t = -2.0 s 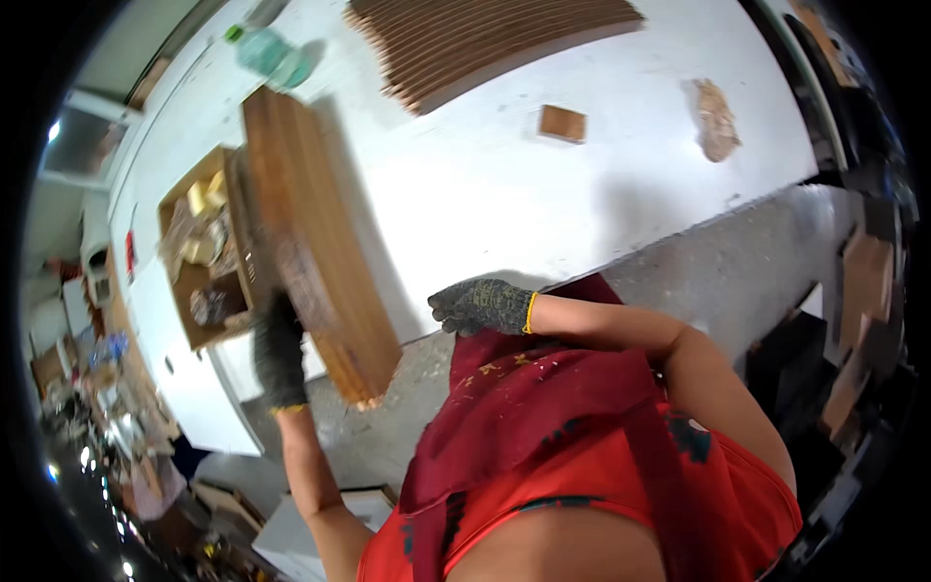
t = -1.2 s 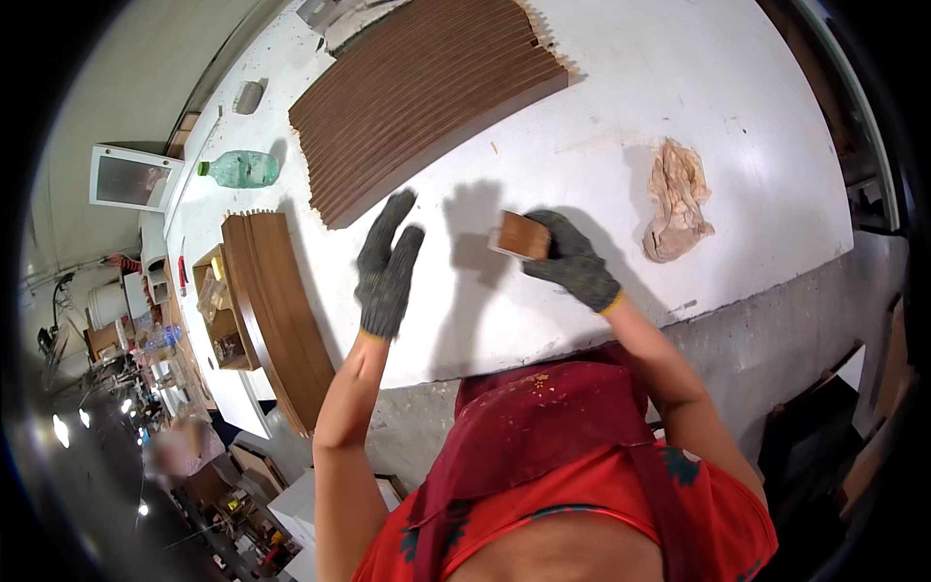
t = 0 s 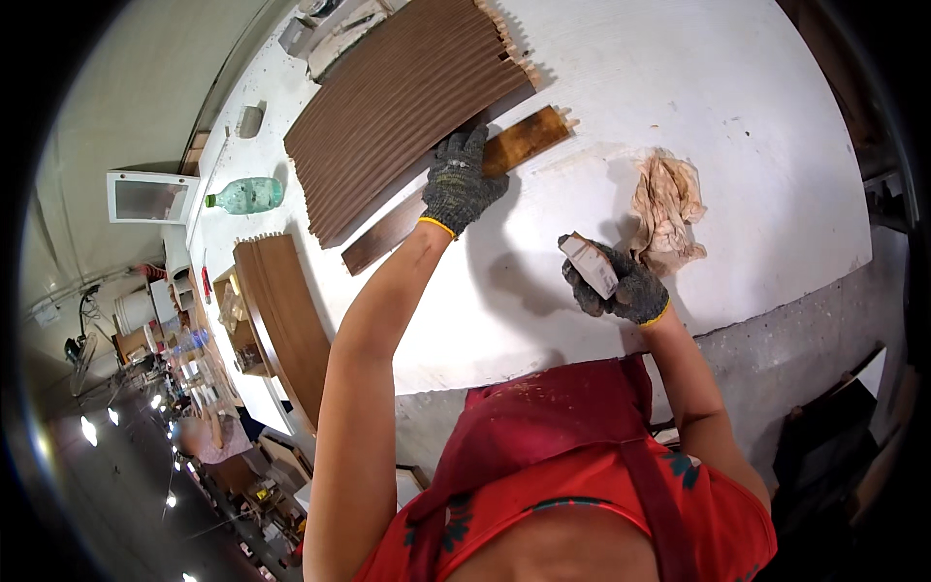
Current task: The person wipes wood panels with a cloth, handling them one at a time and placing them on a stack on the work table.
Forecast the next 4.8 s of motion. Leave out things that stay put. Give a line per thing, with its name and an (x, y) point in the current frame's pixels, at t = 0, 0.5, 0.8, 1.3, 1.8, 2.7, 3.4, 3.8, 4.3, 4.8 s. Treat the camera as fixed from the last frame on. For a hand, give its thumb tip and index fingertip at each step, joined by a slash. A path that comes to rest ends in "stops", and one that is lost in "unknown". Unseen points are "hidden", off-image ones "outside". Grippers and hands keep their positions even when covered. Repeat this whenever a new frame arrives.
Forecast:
wooden sanding block with white sandpaper: (589, 265) (549, 304) (428, 307) (250, 433) (225, 397) (260, 331) (194, 389) (213, 313) (412, 269) (418, 277)
brown wood panel with dowels: (454, 186) (403, 192) (317, 256) (297, 278) (309, 312) (230, 289) (259, 299) (233, 303) (210, 291) (255, 251)
left hand: (501, 177)/(484, 131) (381, 282)/(353, 202) (344, 333)/(284, 262) (317, 341)/(271, 287) (318, 355)/(280, 313) (246, 341)/(227, 320) (263, 344)/(226, 326) (251, 362)/(206, 326) (240, 359)/(193, 313) (264, 315)/(261, 303)
right hand: (627, 291)/(567, 244) (549, 338)/(549, 259) (482, 304)/(456, 235) (303, 420)/(245, 406) (273, 390)/(212, 377) (302, 349)/(280, 275) (228, 386)/(180, 371) (243, 327)/(222, 273) (441, 265)/(436, 225) (448, 274)/(443, 249)

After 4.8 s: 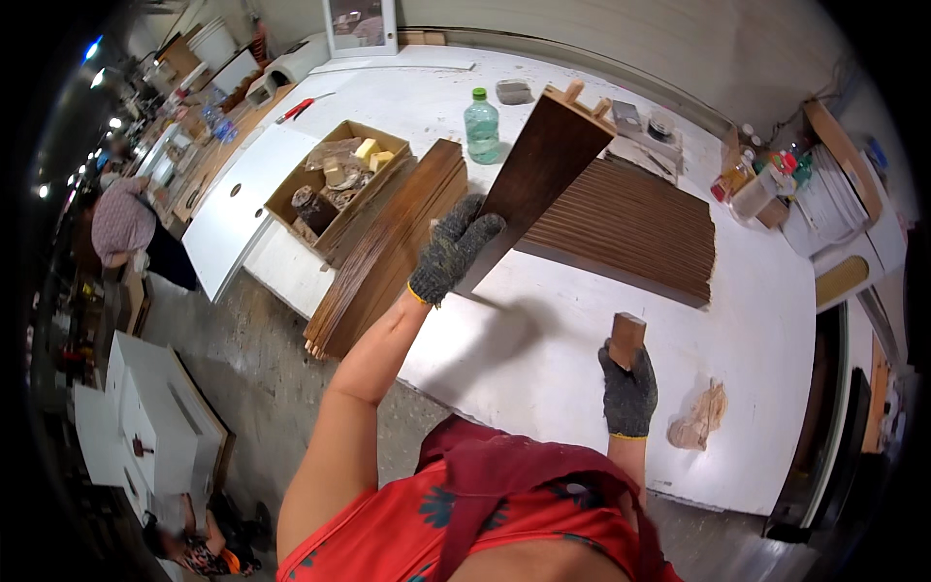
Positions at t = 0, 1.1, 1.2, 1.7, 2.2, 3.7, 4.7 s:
wooden sanding block with white sandpaper: (627, 339) (659, 244) (627, 268) (507, 408) (533, 406) (674, 273) (610, 257)
brown wood panel with dowels: (527, 182) (567, 296) (563, 288) (533, 251) (512, 267) (529, 315) (524, 333)
left hand: (499, 224)/(495, 213) (551, 315)/(550, 303) (543, 308)/(552, 289) (538, 201)/(547, 184) (545, 219)/(542, 199) (521, 327)/(527, 342) (528, 329)/(529, 346)
right hand: (637, 354)/(627, 336) (657, 276)/(676, 237) (629, 300)/(642, 261) (529, 422)/(508, 401) (544, 427)/(540, 397) (677, 290)/(683, 268) (605, 285)/(615, 250)

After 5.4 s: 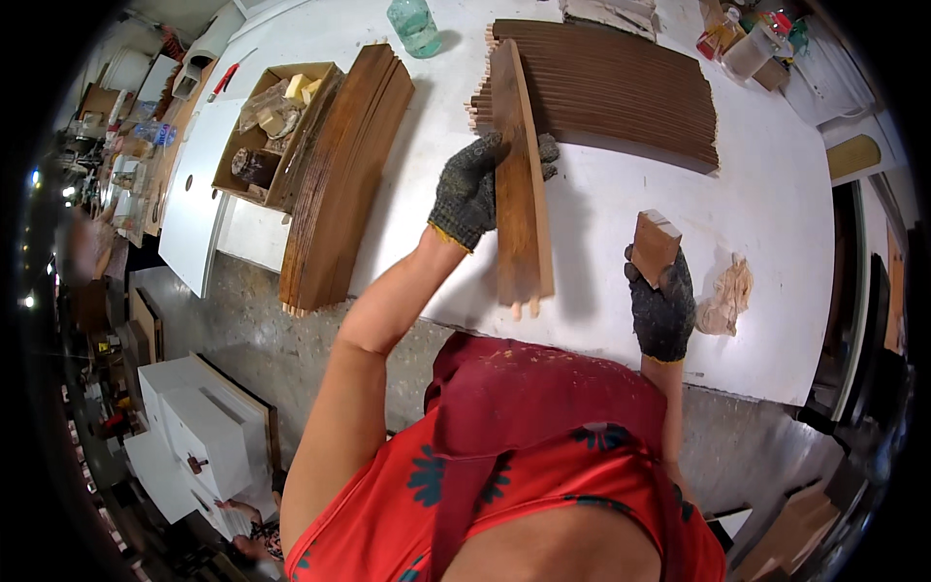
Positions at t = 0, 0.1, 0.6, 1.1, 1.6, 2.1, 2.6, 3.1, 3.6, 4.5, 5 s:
wooden sanding block with white sandpaper: (655, 246) (656, 249) (626, 281) (567, 287) (593, 287) (640, 299) (556, 290) (533, 290) (636, 294) (548, 270) (512, 259)
brown wood panel with dowels: (519, 172) (524, 170) (536, 186) (539, 173) (542, 180) (537, 184) (528, 169) (530, 152) (529, 179) (497, 161) (499, 152)
left hand: (496, 139)/(532, 132) (510, 153)/(544, 141) (534, 178)/(559, 180) (541, 176)/(566, 181) (543, 178)/(568, 184) (534, 170)/(556, 173) (524, 175)/(552, 179) (526, 190)/(549, 188) (527, 167)/(550, 180) (486, 163)/(528, 156) (521, 175)/(534, 141)
right hand: (660, 261)/(651, 233) (664, 263)/(652, 237) (620, 319)/(646, 270) (583, 319)/(565, 291) (608, 315)/(592, 294) (637, 326)/(651, 289) (607, 279)/(560, 283) (580, 267)/(532, 277) (660, 307)/(638, 276) (585, 281)/(562, 263) (570, 250)/(514, 247)

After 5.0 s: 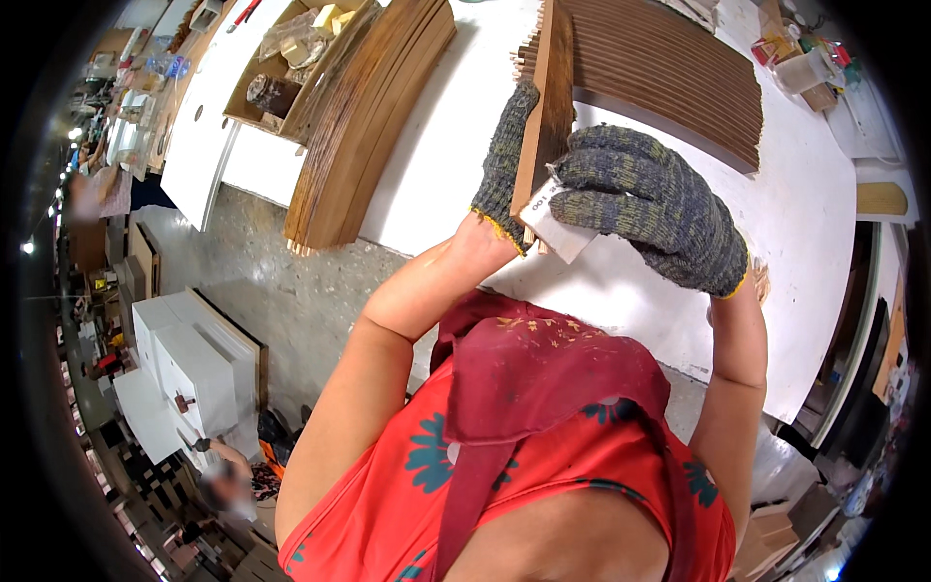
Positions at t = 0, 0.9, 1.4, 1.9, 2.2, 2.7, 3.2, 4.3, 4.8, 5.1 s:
wooden sanding block with white sandpaper: (559, 220) (573, 253) (550, 232) (617, 243) (569, 242) (509, 224) (504, 191) (519, 167) (535, 212) (532, 227)
brown wood panel with dowels: (550, 105) (558, 126) (561, 108) (543, 124) (547, 119) (554, 104) (553, 106) (552, 109) (551, 123) (553, 123)
left hand: (573, 132)/(588, 101) (538, 149)/(570, 127) (550, 136)/(581, 119) (526, 144)/(558, 118) (548, 148)/(563, 120) (551, 172)/(558, 127) (560, 166)/(573, 130) (560, 181)/(574, 144) (527, 151)/(556, 130) (537, 160)/(555, 135)
right hand: (620, 221)/(564, 207) (625, 254)/(582, 246) (610, 232)/(556, 224) (646, 265)/(625, 233) (611, 257)/(585, 233) (564, 218)/(504, 211) (549, 198)/(508, 155) (558, 182)/(521, 140) (568, 234)/(539, 186) (559, 260)/(529, 195)

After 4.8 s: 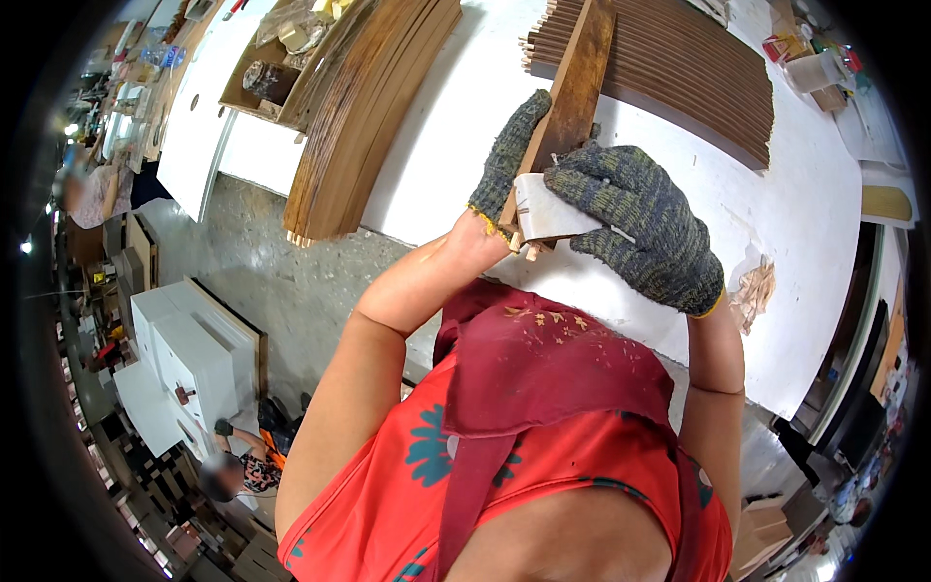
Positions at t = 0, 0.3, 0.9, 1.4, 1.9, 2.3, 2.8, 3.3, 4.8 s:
wooden sanding block with white sandpaper: (553, 207) (550, 222) (592, 143) (622, 221) (627, 246) (639, 258) (637, 261) (646, 262) (783, 216)
brown wood panel with dowels: (567, 113) (569, 113) (560, 119) (560, 123) (571, 111) (528, 96) (436, 109) (438, 108) (469, 84)
brown wood panel with dowels: (655, 108) (655, 108) (655, 108) (655, 108) (655, 108) (655, 108) (655, 108) (655, 108) (655, 127)
left hand: (542, 141)/(572, 121) (552, 151)/(570, 126) (536, 120)/(576, 119) (537, 147)/(573, 132) (536, 107)/(584, 127) (512, 155)/(517, 136) (434, 185)/(408, 142) (422, 178)/(416, 145) (599, 203)/(603, 160)
right hand: (585, 231)/(558, 180) (576, 258)/(548, 190) (614, 182)/(607, 121) (618, 262)/(641, 201) (624, 277)/(636, 227) (646, 280)/(647, 244) (643, 282)/(643, 249) (655, 281)/(645, 249) (784, 230)/(781, 206)

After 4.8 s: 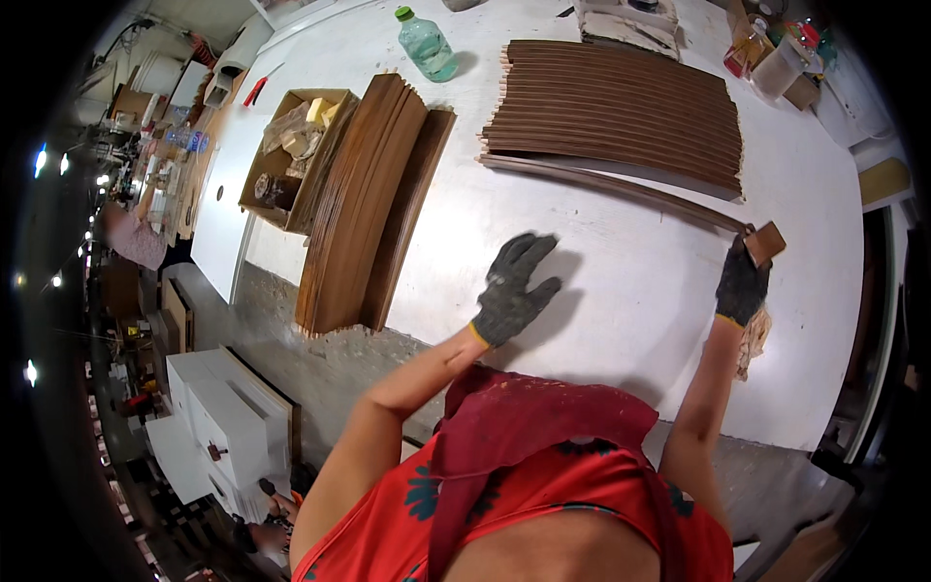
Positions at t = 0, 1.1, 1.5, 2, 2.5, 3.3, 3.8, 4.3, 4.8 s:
wooden sanding block with white sandpaper: (764, 243) (608, 293) (562, 286) (580, 167) (517, 310) (551, 279) (484, 396) (649, 271) (557, 235)
brown wood panel with dowels: (618, 189) (538, 176) (479, 189) (463, 209) (460, 207) (478, 226) (467, 204) (485, 161) (498, 173)
left hand: (556, 282)/(553, 243) (540, 192)/(536, 142) (491, 216)/(488, 149) (487, 216)/(476, 169) (480, 226)/(482, 170) (489, 257)/(485, 174) (502, 225)/(483, 154) (499, 200)/(491, 142) (504, 207)/(498, 148)
right hand: (767, 257)/(761, 232) (574, 327)/(645, 277) (554, 309)/(605, 259) (558, 241)/(625, 136) (512, 355)/(544, 286) (540, 329)/(581, 250) (514, 412)/(496, 375) (620, 329)/(675, 238) (524, 302)/(590, 230)

